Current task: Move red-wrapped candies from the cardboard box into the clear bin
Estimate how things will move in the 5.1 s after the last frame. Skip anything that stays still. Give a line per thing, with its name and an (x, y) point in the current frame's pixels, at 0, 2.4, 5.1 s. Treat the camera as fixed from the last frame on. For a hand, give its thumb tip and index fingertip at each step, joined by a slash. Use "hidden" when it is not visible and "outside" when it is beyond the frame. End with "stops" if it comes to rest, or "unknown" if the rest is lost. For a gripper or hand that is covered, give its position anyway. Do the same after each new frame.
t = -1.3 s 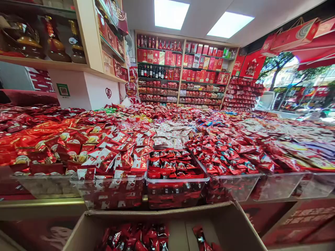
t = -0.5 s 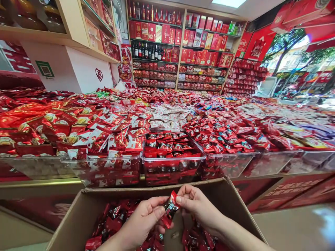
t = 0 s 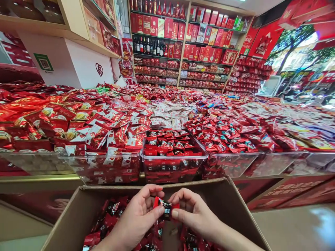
right hand: (175, 214)/(176, 207) (182, 156)/(176, 158) (181, 150)/(178, 150)

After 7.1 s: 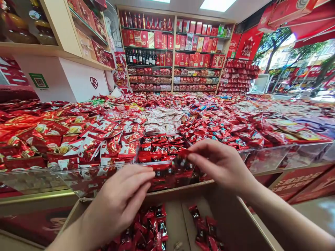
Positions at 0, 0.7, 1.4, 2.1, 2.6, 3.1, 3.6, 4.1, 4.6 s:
red and black wrapped candy: (182, 162) (167, 151) hidden hidden hidden hidden hidden hidden hidden
red and black wrapped candy: hidden hidden hidden hidden (161, 223) (158, 224) (158, 223) (187, 140) (176, 147)
left hand: (147, 187)/(158, 178) (163, 154)/(161, 163) (164, 153)/(169, 156) unknown
right hand: (189, 159)/(185, 158) (171, 154)/(168, 154) (181, 162)/(177, 164) unknown

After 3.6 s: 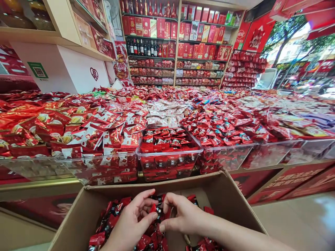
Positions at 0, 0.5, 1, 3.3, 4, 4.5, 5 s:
red and black wrapped candy: (159, 210) (191, 130) (177, 139) hidden hidden hidden hidden
left hand: (156, 211)/(155, 192) (170, 155)/(177, 149) (175, 145)/(170, 155) (177, 144)/(177, 149) (176, 144)/(180, 145) (159, 164)/(161, 151) (160, 190)/(158, 174)
right hand: (162, 228)/(166, 212) (191, 136)/(191, 131) (178, 136)/(179, 135) unknown

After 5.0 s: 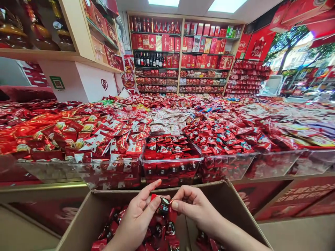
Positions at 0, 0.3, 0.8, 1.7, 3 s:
red and black wrapped candy: (163, 207) (160, 202) (167, 205) (190, 132) (184, 149)
left hand: (162, 197)/(160, 182) (158, 197)/(158, 203) (161, 205)/(160, 190) (187, 156)/(182, 159) (177, 151)/(186, 153)
right hand: (172, 206)/(176, 209) (172, 207)/(171, 206) (175, 202)/(175, 190) (191, 134)/(187, 135) (194, 150)/(189, 151)

